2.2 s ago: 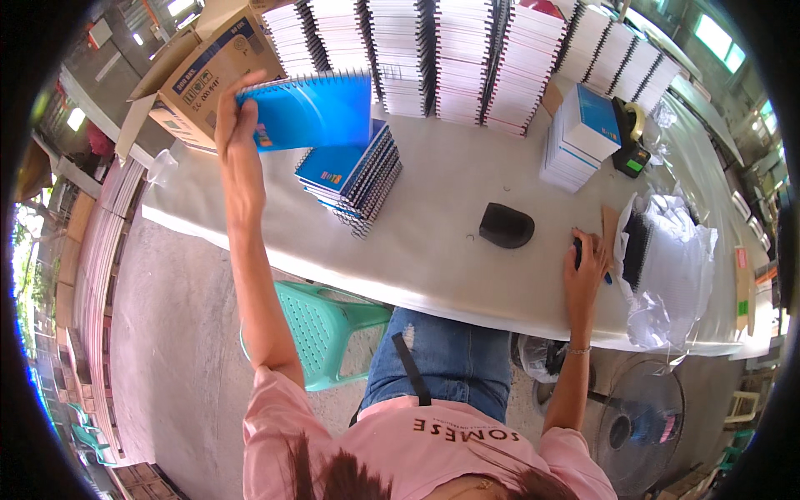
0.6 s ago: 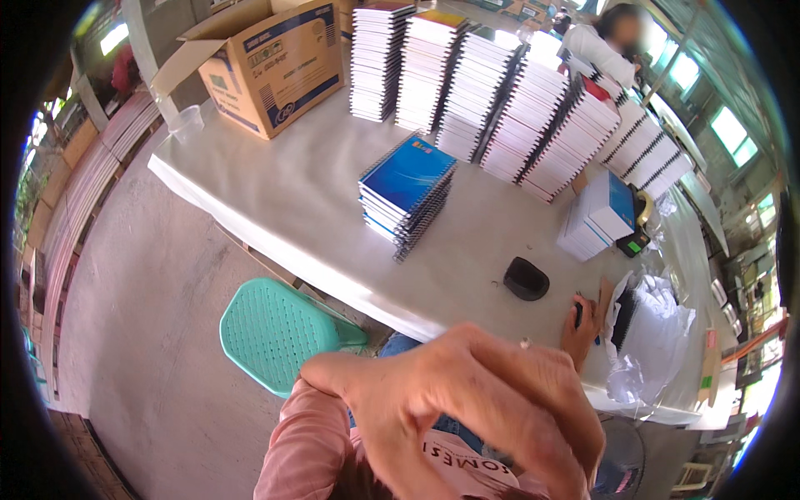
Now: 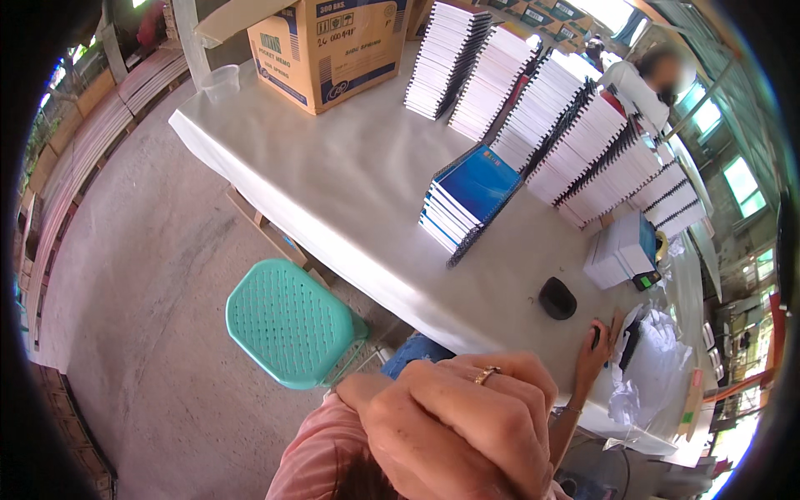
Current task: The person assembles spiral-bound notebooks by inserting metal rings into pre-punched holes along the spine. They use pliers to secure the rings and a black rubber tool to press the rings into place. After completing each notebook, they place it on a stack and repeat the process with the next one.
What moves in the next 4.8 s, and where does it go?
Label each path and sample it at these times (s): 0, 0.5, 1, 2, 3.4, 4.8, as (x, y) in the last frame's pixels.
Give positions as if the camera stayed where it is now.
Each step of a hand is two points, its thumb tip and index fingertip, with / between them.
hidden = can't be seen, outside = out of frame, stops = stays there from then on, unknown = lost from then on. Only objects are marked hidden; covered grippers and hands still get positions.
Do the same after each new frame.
blue-handled pliers: (598, 337) (599, 336) (602, 337) (598, 344) (595, 342) (579, 329)
left hand: outside/(539, 495) (576, 342)/(569, 342) (563, 354)/(559, 348) (546, 366)/(550, 357) (532, 354)/(533, 351) (513, 334)/(509, 329)
right hand: (593, 332)/(595, 324) (594, 331)/(597, 322) (599, 333)/(602, 323) (593, 335)/(598, 326) (577, 328)/(587, 322) (560, 322)/(570, 315)

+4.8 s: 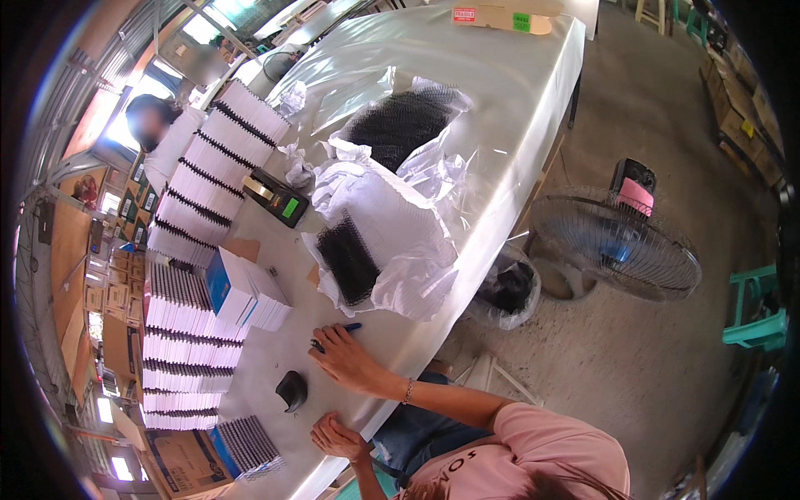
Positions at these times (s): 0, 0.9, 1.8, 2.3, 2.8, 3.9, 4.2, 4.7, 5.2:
blue-handled pliers: (331, 337) (339, 335) (345, 326) (336, 334) (343, 334) stops
open cardboard box: (185, 460) (185, 460) (185, 460) (188, 465) (189, 457) (189, 481) stops
colorful notebook with binder clip: hidden hidden hidden hidden hidden (200, 430) (207, 432) (205, 447) outside
left hand: (331, 420)/(332, 416) (342, 415)/(343, 411) (309, 449)/(300, 444) (175, 474)/(156, 475) (183, 479)/(165, 477) (206, 435)/(197, 438) (217, 437)/(215, 440) (193, 458)/(191, 459) outside
right hand: (324, 364)/(316, 352) (329, 360)/(322, 352) (335, 344)/(329, 336) (324, 348)/(317, 342) (328, 481)/(323, 487) (319, 489)/(317, 492) (323, 491)/(318, 494) (315, 493)/(313, 494) (299, 499)/(281, 485)

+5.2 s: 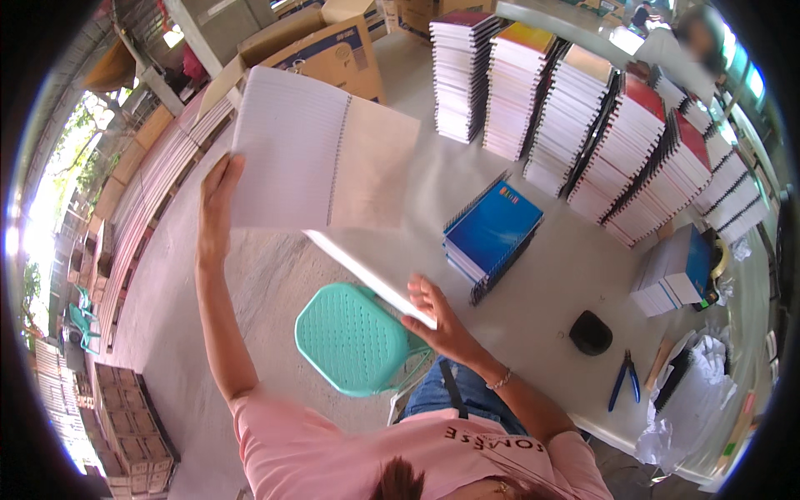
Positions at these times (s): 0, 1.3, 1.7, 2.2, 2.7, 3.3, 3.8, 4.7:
colorful notebook with binder clip: (325, 152) (520, 373) (522, 365) (541, 364) (549, 357) (570, 341) (567, 341) (562, 341)
left hand: (240, 158)/(237, 153) (509, 442)/(534, 419) (526, 425)/(536, 401) (513, 371)/(513, 366) (465, 334)/(462, 314) (479, 334)/(479, 321) (472, 332)/(475, 317) (458, 333)/(469, 314)
right hand: (405, 318)/(412, 277) (517, 402)/(509, 385) (533, 388)/(515, 376) (576, 371)/(543, 354) (621, 379)/(597, 364) (647, 376)/(625, 355) stops

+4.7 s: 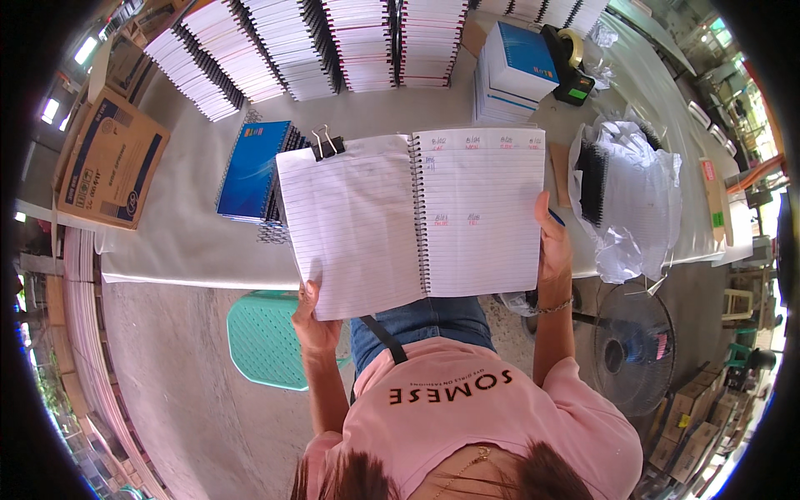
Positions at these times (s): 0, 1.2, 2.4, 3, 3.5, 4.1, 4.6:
colorful notebook with binder clip: (418, 219) (417, 217) (90, 151) hidden hidden outside hidden
left hand: (307, 281)/(318, 255) (271, 351)/(330, 260) (186, 47)/(158, 77) unknown
right hand: (544, 194)/(507, 190) (544, 196)/(509, 188) (484, 203)/(438, 181) (473, 213)/(425, 185) (463, 220)/(409, 197) (448, 220)/(406, 207) (442, 222)/(400, 209)

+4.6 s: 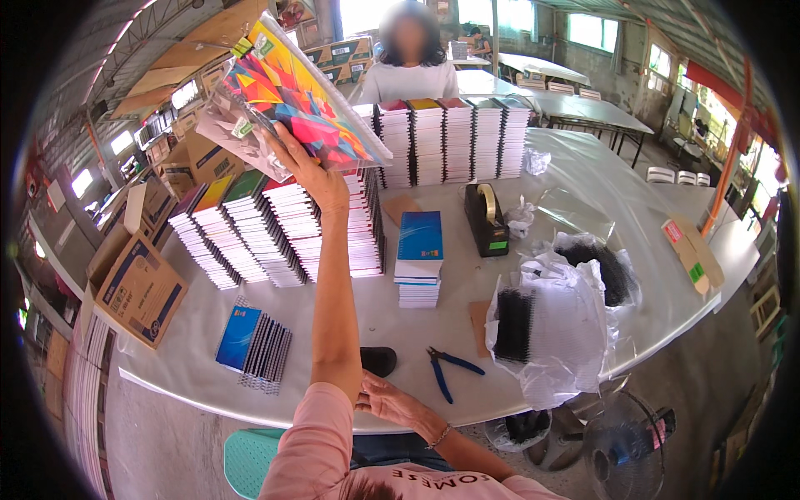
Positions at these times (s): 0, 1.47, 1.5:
colorful notebook with binder clip: (290, 106) (182, 172) (175, 190)
left hand: (318, 150)/(276, 122) (237, 180)/(201, 182) (226, 188)/(196, 192)

